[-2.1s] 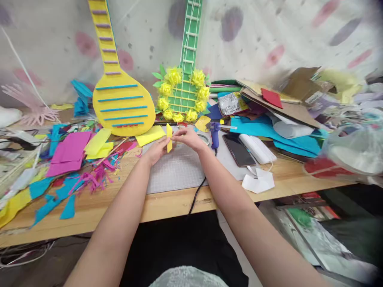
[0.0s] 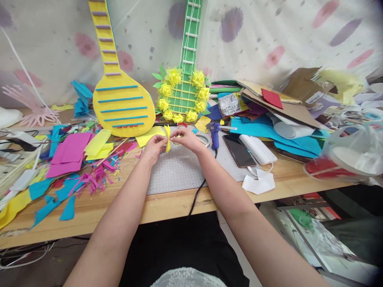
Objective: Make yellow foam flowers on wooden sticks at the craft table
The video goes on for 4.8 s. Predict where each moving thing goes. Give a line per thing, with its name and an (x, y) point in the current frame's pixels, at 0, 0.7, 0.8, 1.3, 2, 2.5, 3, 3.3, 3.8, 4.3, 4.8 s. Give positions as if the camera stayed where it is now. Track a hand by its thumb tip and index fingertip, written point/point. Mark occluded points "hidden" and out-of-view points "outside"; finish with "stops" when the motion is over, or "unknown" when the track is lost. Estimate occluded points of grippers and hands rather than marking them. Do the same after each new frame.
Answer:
right hand: (171, 139)/(170, 138) (171, 140)/(170, 139) (170, 140)/(170, 139) (174, 135)/(171, 130) (173, 135)/(172, 132) (173, 132)/(173, 132) (172, 135)/(172, 136) stops

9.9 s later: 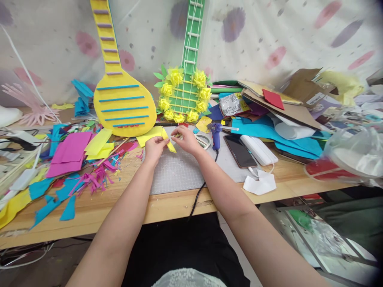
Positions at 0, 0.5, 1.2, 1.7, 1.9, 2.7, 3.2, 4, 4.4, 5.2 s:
yellow foam petal bundle: (168, 141) (168, 143) (166, 141) (167, 134) (167, 128) (160, 132) (163, 135) (161, 131) (160, 130) (158, 136)
white-handled scissors: (202, 140) (202, 140) (202, 140) (192, 136) (190, 137) (184, 142) (182, 143) (184, 137) (189, 144) (189, 144)
small spool of thin wire: hidden hidden hidden (173, 144) (170, 144) (158, 146) (159, 149) (161, 149) (163, 145) (172, 137)
left hand: (170, 139)/(167, 140) (168, 141)/(167, 141) (167, 141)/(165, 139) (166, 135)/(165, 135) (167, 130)/(166, 129) (160, 132)/(159, 131) (166, 137)/(163, 135) (162, 132)/(159, 131) (160, 130)/(158, 129) (157, 136)/(154, 136)
right hand: (173, 138)/(172, 137) (173, 140)/(172, 138) (172, 140)/(170, 134) (195, 138)/(195, 135) unknown

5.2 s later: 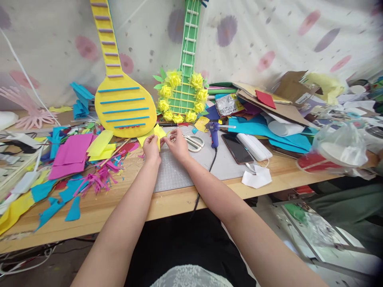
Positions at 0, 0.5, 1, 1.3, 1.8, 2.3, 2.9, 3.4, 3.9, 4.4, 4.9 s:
yellow foam petal bundle: (159, 136) (158, 136) (156, 135) (158, 136) (159, 136) (163, 139) (163, 140) (164, 139) (166, 141) stops
small spool of thin wire: (173, 136) (180, 131) (186, 126) stops
left hand: (158, 136)/(155, 136) (158, 136)/(156, 136) (156, 135)/(152, 136) (157, 136)/(153, 137) (159, 137)/(155, 138) (165, 138)/(161, 138) (162, 139)/(161, 140) (164, 139)/(162, 140) (167, 140)/(164, 141) (169, 142)/(165, 142) (169, 141)/(169, 142)
right hand: (165, 137)/(170, 134) (182, 128)/(182, 123) (172, 132)/(170, 126) (162, 140)/(166, 133) (161, 138)/(167, 132) (164, 139)/(168, 132) (163, 140)/(170, 134) (164, 139)/(171, 134) (164, 140)/(172, 135) (166, 141)/(177, 136) (170, 135)/(171, 133)

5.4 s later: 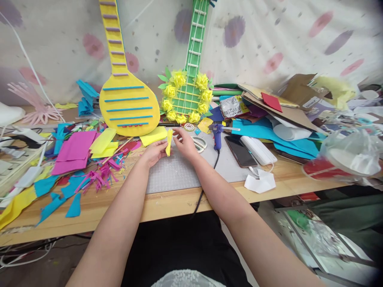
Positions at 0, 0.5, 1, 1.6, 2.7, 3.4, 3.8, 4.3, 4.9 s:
left hand: (170, 143)/(171, 144) (169, 142)/(170, 141) (164, 144)/(166, 130) (166, 144)/(169, 133) (167, 144)/(168, 142) (174, 149)/(171, 139) (169, 147)/(171, 140) (165, 143)/(166, 141) (167, 143)/(167, 141)
right hand: (175, 138)/(172, 130) (171, 142)/(169, 138) (173, 142)/(169, 141) (171, 143)/(170, 142) (171, 143)/(170, 142) (175, 140)/(173, 140) (174, 141)/(172, 141) (169, 145)/(168, 141) (171, 146)/(169, 141)

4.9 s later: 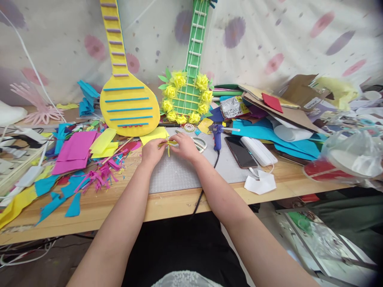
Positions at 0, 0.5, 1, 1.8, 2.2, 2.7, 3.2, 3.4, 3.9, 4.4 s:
left hand: (166, 144)/(167, 141) (167, 147)/(168, 145) (168, 148)/(168, 146) (164, 147)/(164, 146) (169, 150)/(167, 142) (166, 148)/(167, 146) (167, 148)/(169, 149) (167, 148)/(169, 149) (166, 148)/(165, 146) (163, 148)/(163, 147)
right hand: (170, 146)/(169, 142) (172, 148)/(171, 145) (172, 148)/(172, 146) (177, 148)/(176, 147) (177, 148)/(175, 148) (171, 149)/(170, 146) (172, 148)/(171, 147) (172, 148)/(171, 147) (173, 147)/(172, 146) (176, 148)/(174, 148)

